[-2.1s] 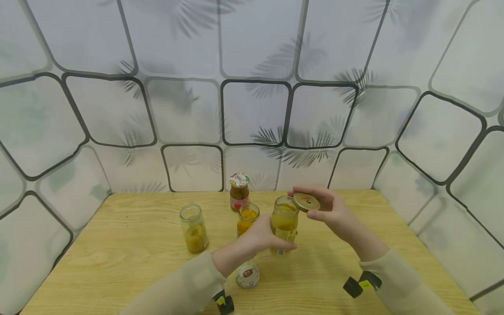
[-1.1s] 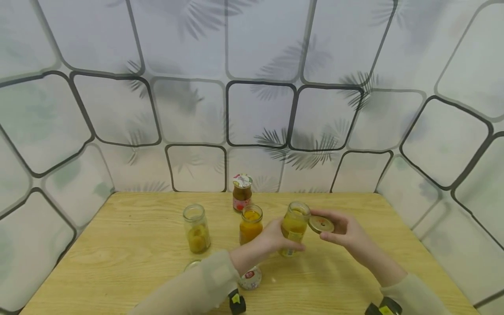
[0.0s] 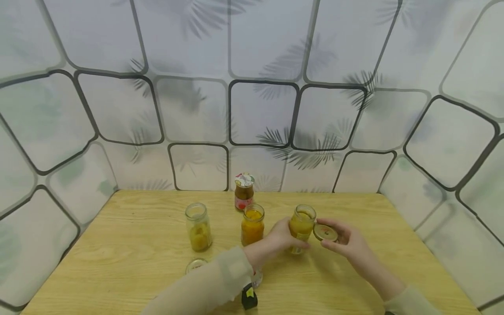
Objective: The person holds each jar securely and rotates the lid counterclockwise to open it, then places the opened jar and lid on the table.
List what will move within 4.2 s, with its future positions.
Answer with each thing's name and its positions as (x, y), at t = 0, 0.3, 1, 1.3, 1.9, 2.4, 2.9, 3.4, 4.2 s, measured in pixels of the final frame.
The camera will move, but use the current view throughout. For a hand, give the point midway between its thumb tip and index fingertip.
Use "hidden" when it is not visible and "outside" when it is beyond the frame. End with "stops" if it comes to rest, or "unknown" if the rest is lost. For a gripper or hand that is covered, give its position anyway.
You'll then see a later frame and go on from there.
gold metal lid: (325, 233) (321, 248) (308, 269) (307, 271) stops
right hand: (318, 230) (313, 244) (300, 268) (299, 271) (297, 272) (301, 270) (297, 272) stops

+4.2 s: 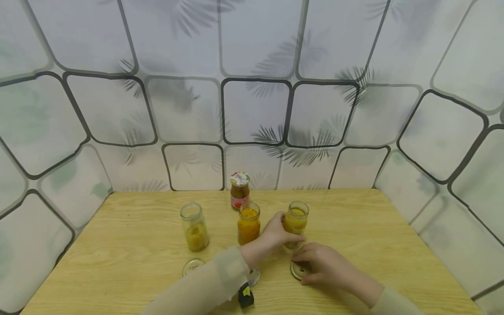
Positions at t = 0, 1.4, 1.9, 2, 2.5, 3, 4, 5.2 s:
left hand: (297, 226) (291, 193) (265, 171) (260, 168) (244, 164) (240, 173) (240, 186) (243, 192)

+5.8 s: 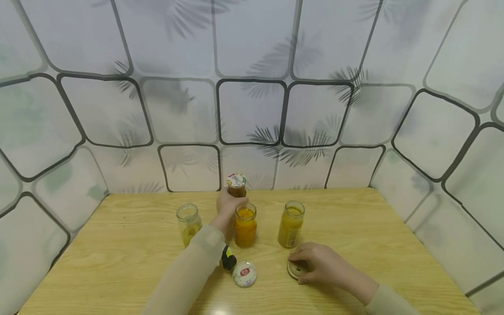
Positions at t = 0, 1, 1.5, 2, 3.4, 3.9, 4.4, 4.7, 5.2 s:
brown jam jar with pink label: (237, 193) (235, 193) (236, 185) (241, 178) (264, 191) (269, 204) (274, 218) (276, 228) (280, 235)
white lid with colorful fruit print: (236, 179) (233, 181) (233, 170) (240, 161) (263, 168) (269, 179) (275, 195) (279, 205) (286, 214)
left hand: (240, 195) (240, 194) (242, 186) (247, 178) (273, 194) (278, 203) (282, 221) (285, 230) (289, 239)

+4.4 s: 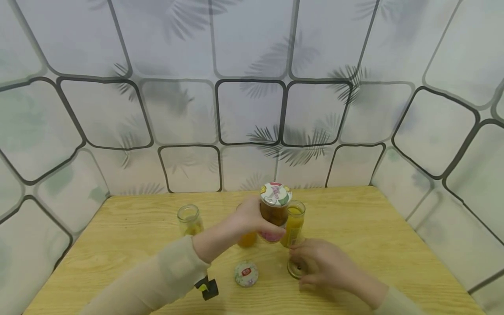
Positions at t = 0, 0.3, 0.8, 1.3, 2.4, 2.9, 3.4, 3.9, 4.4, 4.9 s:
brown jam jar with pink label: (274, 217) (277, 226) (282, 234) (287, 236) (288, 238) (290, 243) (293, 245) stops
white lid with colorful fruit print: (276, 194) (280, 204) (286, 213) (290, 217) (290, 218) (293, 223) (295, 225) (297, 225) stops
left hand: (282, 219) (286, 228) (290, 237) (295, 243) (297, 243) (298, 245) (299, 251) (302, 253) stops
right hand: (294, 267) (297, 247) (296, 219) (283, 220) (278, 218) (281, 226) (286, 225) (293, 224) stops

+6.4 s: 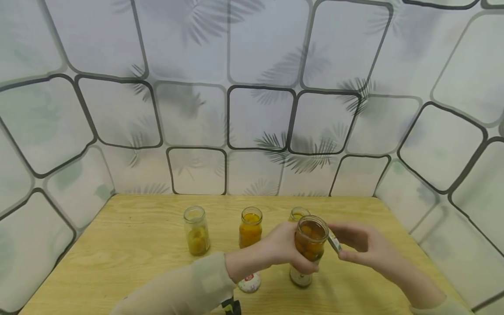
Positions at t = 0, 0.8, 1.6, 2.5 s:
brown jam jar with pink label: (310, 242) (317, 242) (327, 246) (326, 244)
white lid with colorful fruit print: (334, 241) (342, 252) (349, 271) (353, 281)
left hand: (318, 254) (327, 255) (335, 261) (333, 258)
right hand: (330, 238) (342, 251) (345, 270) (349, 283)

